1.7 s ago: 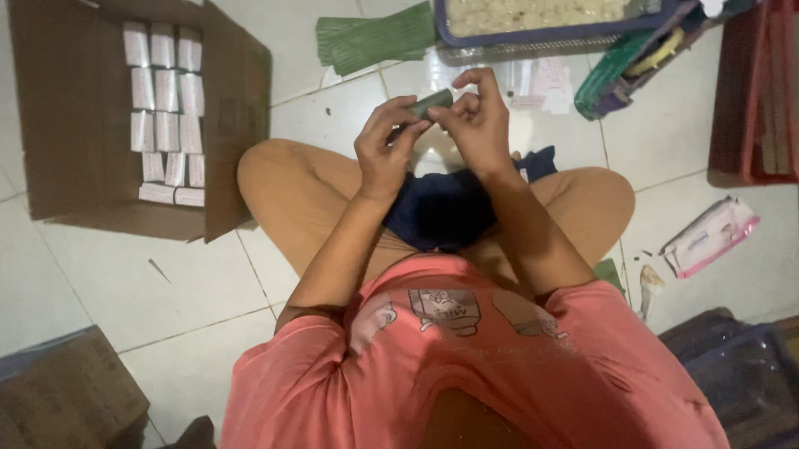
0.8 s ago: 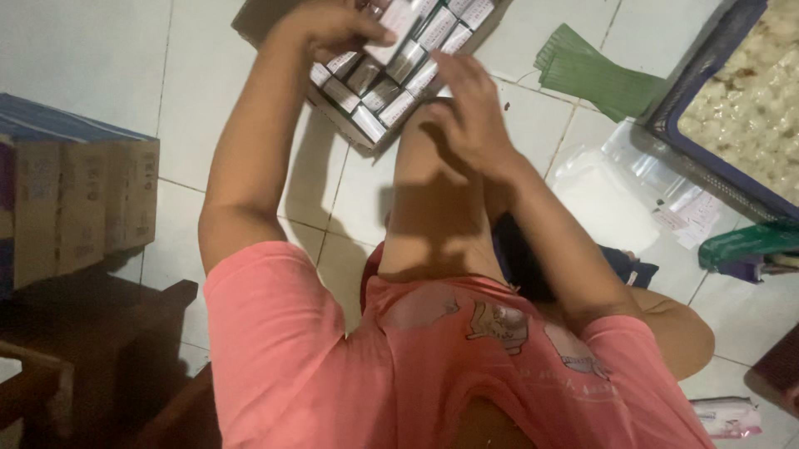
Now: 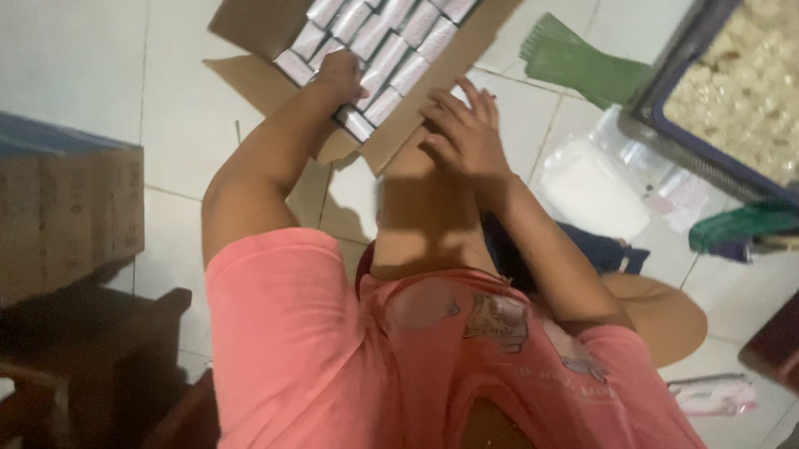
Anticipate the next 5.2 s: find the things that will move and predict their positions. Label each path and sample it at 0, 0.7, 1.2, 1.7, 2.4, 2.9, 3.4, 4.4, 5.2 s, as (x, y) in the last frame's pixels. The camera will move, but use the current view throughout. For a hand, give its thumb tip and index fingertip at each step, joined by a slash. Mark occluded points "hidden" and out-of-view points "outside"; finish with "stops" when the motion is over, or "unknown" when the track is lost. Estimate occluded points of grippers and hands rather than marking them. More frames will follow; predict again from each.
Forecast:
translucent wrapping sheet: hidden hidden hidden (589, 196) (586, 188) (590, 148) (779, 50) (703, 135) (749, 149)
left hand: (373, 96)/(358, 76) (586, 170)/(566, 146) (579, 189)/(588, 156) (590, 162)/(586, 155) (599, 158)/(594, 156) (605, 97)/(606, 102) (790, 56)/outside (683, 147)/(693, 143) (693, 139)/(715, 123)
right hand: (426, 139)/(425, 111) (602, 201)/(608, 193) (595, 202)/(626, 191) (616, 195)/(632, 189) (609, 177)/(617, 173) (604, 179)/(614, 172) (620, 168)/(629, 159) (700, 167)/(744, 152) (675, 175)/(712, 164)

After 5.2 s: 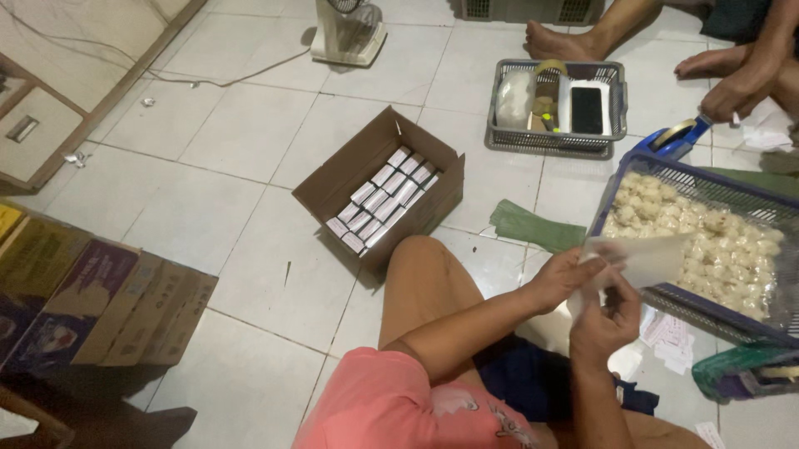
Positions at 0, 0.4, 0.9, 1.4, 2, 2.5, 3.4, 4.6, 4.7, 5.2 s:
translucent wrapping sheet: (634, 262) (594, 260) (580, 285) (543, 282) (544, 287) (568, 288) (564, 293) hidden hidden hidden
pale sticky rice portion: hidden hidden (550, 298) (532, 287) (545, 294) (568, 294) (558, 291) hidden hidden hidden
banana leaf wrapper: hidden hidden hidden hidden hidden (535, 239) (521, 273) (550, 293) (546, 295) (535, 331)
left hand: (597, 260)/(613, 252) (562, 271)/(568, 248) (561, 300)/(564, 284) (543, 296)/(547, 282) (546, 280)/(536, 282) (528, 244)/(513, 224) (514, 247)/(524, 257) (534, 296)/(547, 278) (528, 297)/(538, 278) (537, 321)/(526, 311)
right hand: (589, 282)/(609, 271) (571, 289)/(572, 284) (550, 325)/(583, 310) (534, 313)/(553, 294) (548, 299)/(559, 284) (576, 303)/(579, 290) (572, 298)/(581, 289) (537, 308)/(562, 293) (533, 308)/(555, 298) (535, 329)/(551, 329)

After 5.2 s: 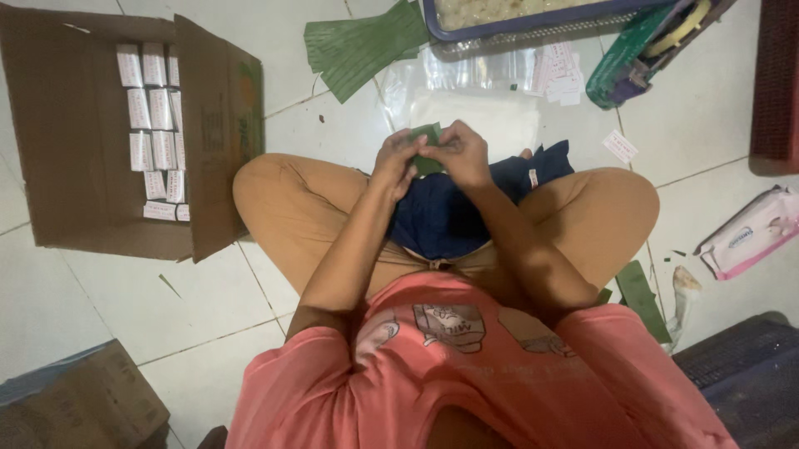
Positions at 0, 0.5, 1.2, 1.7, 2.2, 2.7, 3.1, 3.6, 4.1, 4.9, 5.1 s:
banana leaf wrapper: (426, 147) (455, 122) (412, 168) (448, 136) (411, 144) (412, 150) (393, 149) (417, 129) (385, 149) (389, 162) (378, 157)
clear plastic wrapper: hidden (400, 96) (384, 147) (379, 163) (404, 148) (412, 150) (393, 149) (417, 129) (385, 149) (389, 162) (378, 157)
white printed paper label: (621, 146) (621, 146) (621, 146) (621, 146) (621, 146) (621, 146) (622, 142) (623, 137) (578, 137) (398, 167) (385, 161)
left hand: (422, 136)/(409, 128) (397, 76)/(384, 64) (398, 158)/(399, 150) (370, 148)/(368, 151) (390, 144)/(388, 119) (421, 144)/(407, 120) (396, 138)/(396, 124) (427, 118)/(416, 93) (394, 134)/(386, 114) (399, 158)/(373, 117) (391, 145)/(368, 116)
right hand: (424, 148)/(439, 135) (454, 113)/(461, 96) (426, 163)/(419, 147) (460, 132)/(464, 114) (426, 141)/(434, 126) (429, 143)/(430, 139) (594, 134)/(603, 128) (612, 137)/(632, 117) (576, 126)/(586, 102) (407, 148)/(408, 137) (404, 166)/(404, 136)

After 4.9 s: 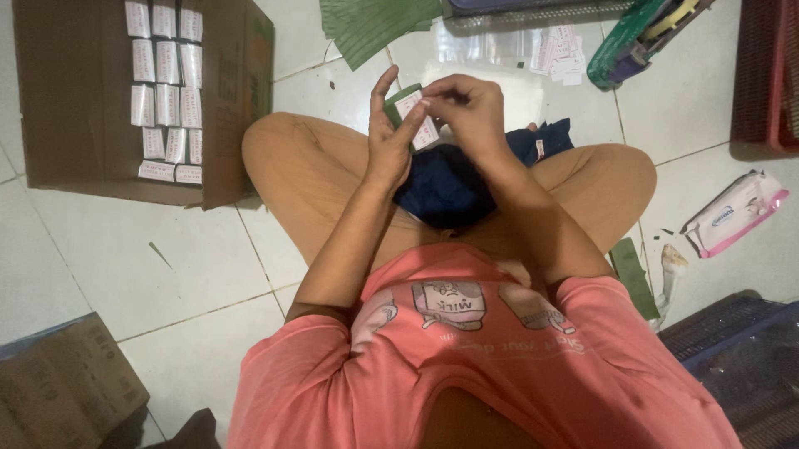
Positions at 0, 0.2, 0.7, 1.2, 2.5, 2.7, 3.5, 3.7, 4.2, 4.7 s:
banana leaf wrapper: (409, 116) (397, 113) (429, 103) (454, 110) (453, 101) (436, 106) (203, 94) (177, 123) (200, 147) hidden
clear plastic wrapper: (409, 116) (397, 113) (429, 103) (454, 110) (453, 101) (436, 106) (203, 94) (177, 123) hidden hidden
white printed paper label: (418, 121) (405, 116) hidden hidden hidden hidden (176, 96) (162, 124) hidden hidden
left hand: (421, 109)/(396, 71) (413, 98)/(389, 72) (430, 101)/(427, 81) (441, 93)/(443, 90) (442, 109)/(438, 98) (427, 125)/(429, 114) (197, 106)/(203, 79) (185, 127)/(174, 129) (219, 152)/(193, 139) (255, 16)/(244, 20)
right hand: (429, 101)/(431, 90) (429, 114)/(432, 83) (456, 111)/(448, 80) (662, 40)/(657, 35) (463, 107)/(472, 81) (447, 115)/(436, 94) (222, 113)/(190, 42) (226, 150)/(200, 124) (261, 158)/(247, 138) (380, 116)/(375, 99)

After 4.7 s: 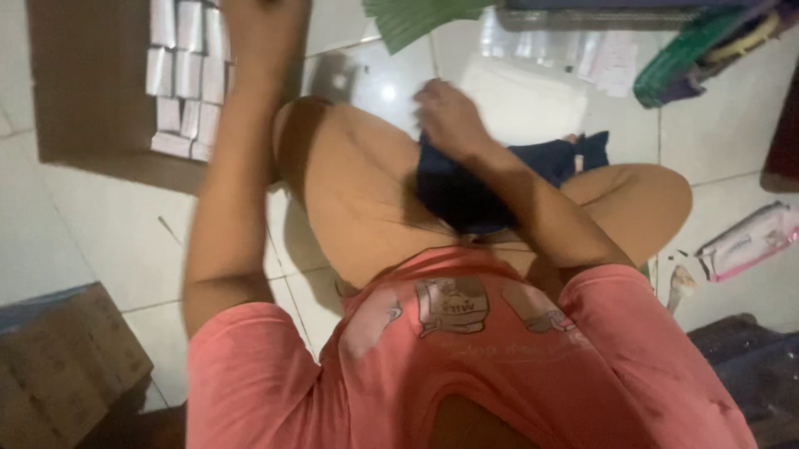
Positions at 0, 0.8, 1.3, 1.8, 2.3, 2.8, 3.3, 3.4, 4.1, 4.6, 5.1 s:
translucent wrapping sheet: hidden (492, 99) (474, 126) outside outside outside (499, 71) (525, 48) (469, 71) (467, 94) (484, 79)
pale sticky rice portion: hidden hidden hidden hidden hidden (556, 27) (508, 63) (500, 69) (450, 87) (464, 98) (488, 84)
left hand: outside (465, 76)/(457, 75) (463, 102)/(460, 107) outside outside (553, 31)/(540, 11) (475, 49)/(487, 37) (477, 54)/(489, 26) (469, 88)/(447, 44) (469, 89)/(465, 67) (444, 32)/(428, 25)
right hand: (418, 114)/(416, 96) (516, 94)/(521, 75) (496, 99)/(485, 87) (520, 63)/(519, 47) (514, 62)/(513, 53) (552, 54)/(590, 20) (504, 84)/(532, 47) (497, 90)/(522, 56) (480, 109)/(502, 68) (474, 111)/(500, 67) (493, 85)/(483, 68)

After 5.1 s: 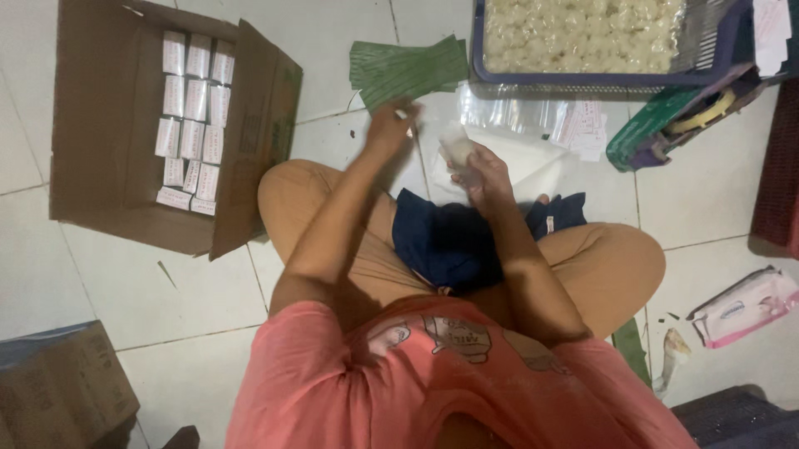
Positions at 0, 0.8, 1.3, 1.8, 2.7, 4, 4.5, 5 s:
translucent wrapping sheet: (457, 147) (487, 118) (438, 149) hidden hidden hidden hidden hidden
pale sticky rice portion: (461, 152) (495, 122) (431, 148) hidden hidden hidden hidden hidden
banana leaf wrapper: (406, 72) (392, 109) (394, 152) (438, 170) (443, 161) (501, 118) (495, 122) (447, 146)
clear plastic wrapper: hidden hidden hidden hidden hidden (467, 106) (426, 106) (425, 153)
left hand: (421, 106)/(409, 98) (350, 94)/(340, 100) (354, 112)/(372, 132) (412, 152)/(428, 127) (431, 157)/(420, 119) (467, 89)/(464, 84) (405, 89)/(401, 96) (419, 139)/(422, 131)
right hand: (464, 154)/(457, 137) (497, 128)/(505, 113) (448, 150)/(449, 129) (440, 167)/(432, 156) (441, 165)/(454, 145) (500, 110)/(506, 100) (492, 114)/(506, 94) (455, 150)/(474, 131)

